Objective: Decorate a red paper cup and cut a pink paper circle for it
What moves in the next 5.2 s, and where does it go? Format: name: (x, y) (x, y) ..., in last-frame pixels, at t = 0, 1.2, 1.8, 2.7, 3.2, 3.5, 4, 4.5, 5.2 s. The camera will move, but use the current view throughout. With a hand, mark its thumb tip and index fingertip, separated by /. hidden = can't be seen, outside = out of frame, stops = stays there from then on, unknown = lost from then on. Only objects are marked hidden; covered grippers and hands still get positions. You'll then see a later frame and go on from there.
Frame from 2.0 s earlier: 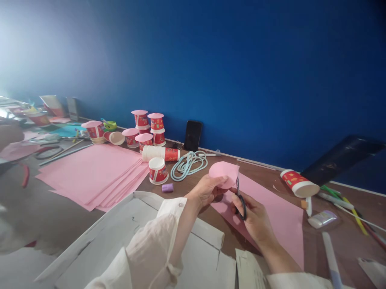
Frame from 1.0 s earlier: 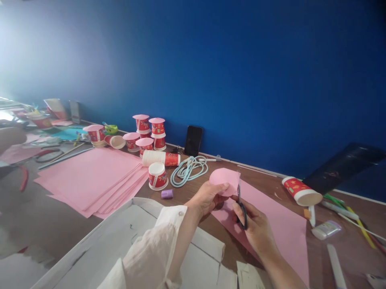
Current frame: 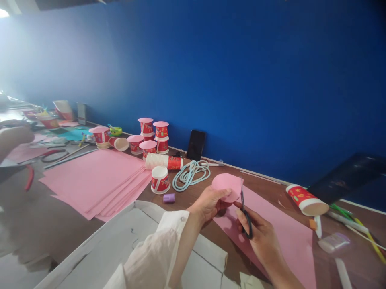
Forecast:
left hand: (234, 190)/(234, 190) (231, 188)/(231, 186) (232, 188)/(231, 188) (234, 189)/(235, 191) (234, 190)/(235, 190) (234, 190)/(234, 190) (233, 189)/(233, 189) (230, 189)/(231, 186) (229, 187)/(228, 183)

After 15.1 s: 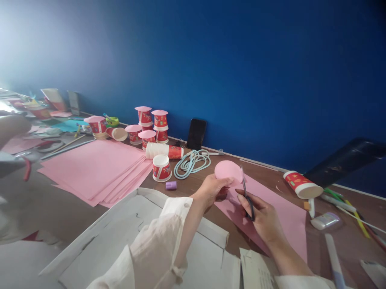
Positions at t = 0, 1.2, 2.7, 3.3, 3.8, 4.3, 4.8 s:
left hand: (237, 178)/(230, 179) (235, 175)/(229, 177) (231, 173)/(227, 174) (230, 172)/(226, 173) (231, 171)/(226, 174) (233, 173)/(228, 176) (234, 173)/(228, 176)

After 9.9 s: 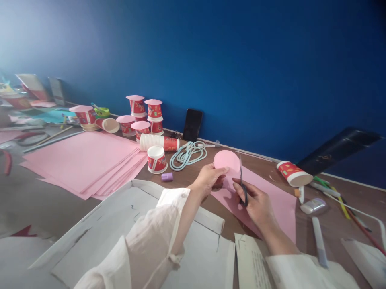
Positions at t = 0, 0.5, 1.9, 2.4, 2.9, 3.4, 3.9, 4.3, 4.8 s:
pink paper circle: (227, 163) (227, 163) (221, 156) (223, 152) (226, 156) (226, 161) (229, 162) stops
left hand: (232, 167)/(223, 170) (231, 166)/(224, 170) (223, 163)/(220, 162) (225, 160)/(222, 161) (231, 165)/(226, 163) (234, 168)/(229, 165) stops

